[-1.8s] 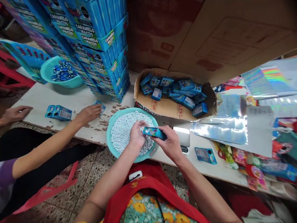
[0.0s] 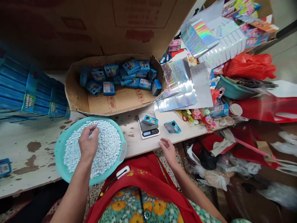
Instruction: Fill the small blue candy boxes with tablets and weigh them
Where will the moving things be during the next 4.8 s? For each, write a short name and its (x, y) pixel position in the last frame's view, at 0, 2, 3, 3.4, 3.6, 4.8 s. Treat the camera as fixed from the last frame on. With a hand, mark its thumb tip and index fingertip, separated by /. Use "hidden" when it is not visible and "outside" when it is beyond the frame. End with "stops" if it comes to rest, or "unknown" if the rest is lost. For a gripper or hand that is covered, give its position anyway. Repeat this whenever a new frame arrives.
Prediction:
small blue candy box: (150, 121) (24, 158) outside stops
small blue candy box: (173, 128) (175, 126) (108, 143) (102, 146) (101, 144) (102, 142)
left hand: (98, 128)/(97, 125) (31, 155)/(15, 157) (56, 151)/(65, 149) (52, 147)/(57, 147) (52, 144)/(57, 144) (58, 139)/(66, 142)
right hand: (160, 142)/(162, 139) (172, 128)/(178, 127) (92, 161)/(96, 148) (82, 164)/(83, 153) (81, 162)/(83, 151) (86, 157)/(87, 146)

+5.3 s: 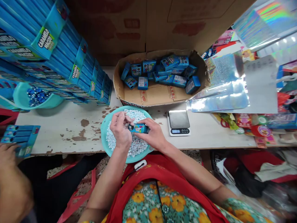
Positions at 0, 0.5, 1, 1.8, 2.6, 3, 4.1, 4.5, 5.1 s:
small blue candy box: (139, 129) (153, 133) (148, 128) (138, 132) (139, 132) (139, 131) (184, 117) stops
small blue candy box: (143, 83) (143, 83) (143, 83) (143, 83) (143, 83) (143, 83) (144, 81) (146, 84) (147, 137)
left hand: (124, 114)/(127, 115) (136, 115)/(135, 113) (129, 119)/(128, 123) (112, 115)/(117, 121) (119, 116)/(120, 118) (121, 115)/(123, 120) (151, 83)/(144, 78) (155, 89)/(148, 77) (130, 121)/(127, 114)
right hand: (135, 133)/(136, 124) (153, 136)/(155, 127) (146, 132)/(148, 125) (131, 136)/(133, 127) (134, 135)/(136, 127) (134, 136)/(136, 128) (189, 116)/(192, 112) (198, 116)/(206, 108) (152, 140)/(152, 130)

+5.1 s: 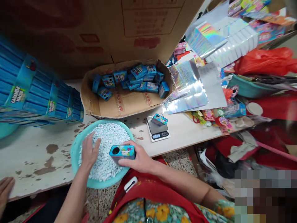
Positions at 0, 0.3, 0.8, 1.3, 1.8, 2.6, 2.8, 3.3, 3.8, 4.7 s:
small blue candy box: (123, 154) (124, 154) (112, 153) (99, 156) (99, 150) (98, 151) (97, 152) (112, 150) (111, 149) (96, 152)
left hand: (102, 139)/(98, 132) (111, 138)/(108, 138) (84, 144)/(86, 146) (71, 144)/(72, 146) (70, 140)/(77, 147) (70, 143)/(76, 145) (69, 145)/(75, 146) (111, 134)/(110, 131) (96, 138)/(98, 142) (72, 140)/(74, 140)
right hand: (120, 162)/(122, 147) (119, 161)/(124, 149) (108, 159)/(111, 149) (96, 162)/(96, 152) (98, 156)/(96, 146) (97, 156)/(96, 147) (94, 156)/(93, 147) (109, 157)/(112, 145) (110, 154)/(112, 145) (94, 157)/(95, 147)

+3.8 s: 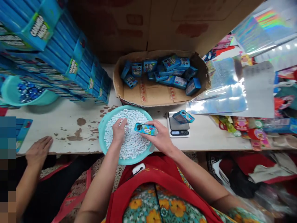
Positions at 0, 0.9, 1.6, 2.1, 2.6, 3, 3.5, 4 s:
small blue candy box: (183, 117) (183, 117) (183, 117) (183, 117) (183, 117) (183, 117) (168, 121) (146, 121)
small blue candy box: (146, 129) (130, 129) (132, 128) (135, 130) (201, 134) (215, 131) (206, 135) (206, 135)
left hand: (126, 119)/(126, 122) (115, 113)/(115, 114) (115, 111)/(117, 115) (115, 110)/(117, 114) (134, 120)/(130, 117) (137, 119)/(134, 116) (131, 113)/(140, 113) (124, 119)/(127, 118)
right hand: (142, 134)/(145, 126) (126, 133)/(128, 125) (127, 134)/(129, 125) (130, 136)/(132, 126) (198, 138)/(203, 132) (207, 129)/(222, 127) (166, 124)/(169, 116) (143, 126)/(146, 118)

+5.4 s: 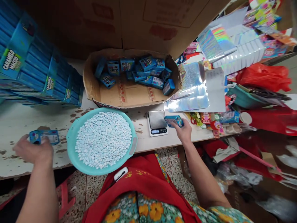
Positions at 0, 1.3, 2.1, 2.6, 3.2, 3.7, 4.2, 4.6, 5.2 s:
small blue candy box: (174, 121) (161, 119) (118, 135) (117, 133) (121, 130) (162, 119) stops
small blue candy box: (169, 87) (169, 87) (169, 87) (169, 87) (169, 87) (169, 87) (166, 91) (141, 105) (117, 146)
left hand: (53, 131)/(60, 136) (93, 121)/(95, 125) (84, 121)/(93, 131) (92, 115)/(100, 127) (89, 112)/(98, 126) (142, 96)/(137, 89) (171, 83)/(169, 78) (143, 97)/(139, 93) (98, 135)/(97, 132)
right hand: (172, 122)/(177, 119) (164, 120)/(168, 116) (112, 142)/(115, 132) (114, 140)/(117, 129) (121, 136)/(123, 126) (165, 118)/(167, 114) (184, 116)/(185, 112) (162, 115)/(166, 104) (119, 149)/(119, 129)

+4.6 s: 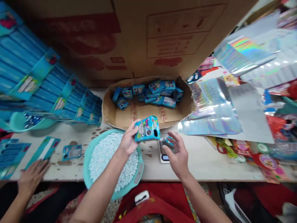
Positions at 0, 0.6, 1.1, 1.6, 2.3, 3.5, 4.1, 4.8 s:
small blue candy box: (147, 129) (119, 172) (137, 164) (123, 159) (117, 159) (128, 163) (132, 156) (115, 165)
left hand: (141, 126)/(140, 120) (103, 158)/(105, 154) (112, 145)/(112, 146) (88, 153)/(91, 155) (74, 151)/(83, 153) (91, 146)/(98, 145) (107, 149)/(107, 154) (77, 157)/(82, 162)
right hand: (163, 146)/(169, 132) (111, 182)/(119, 156) (133, 158)/(135, 155) (105, 174)/(110, 163) (99, 173)/(103, 163) (110, 175)/(116, 162) (118, 169)/(123, 160) (100, 175)/(102, 167)

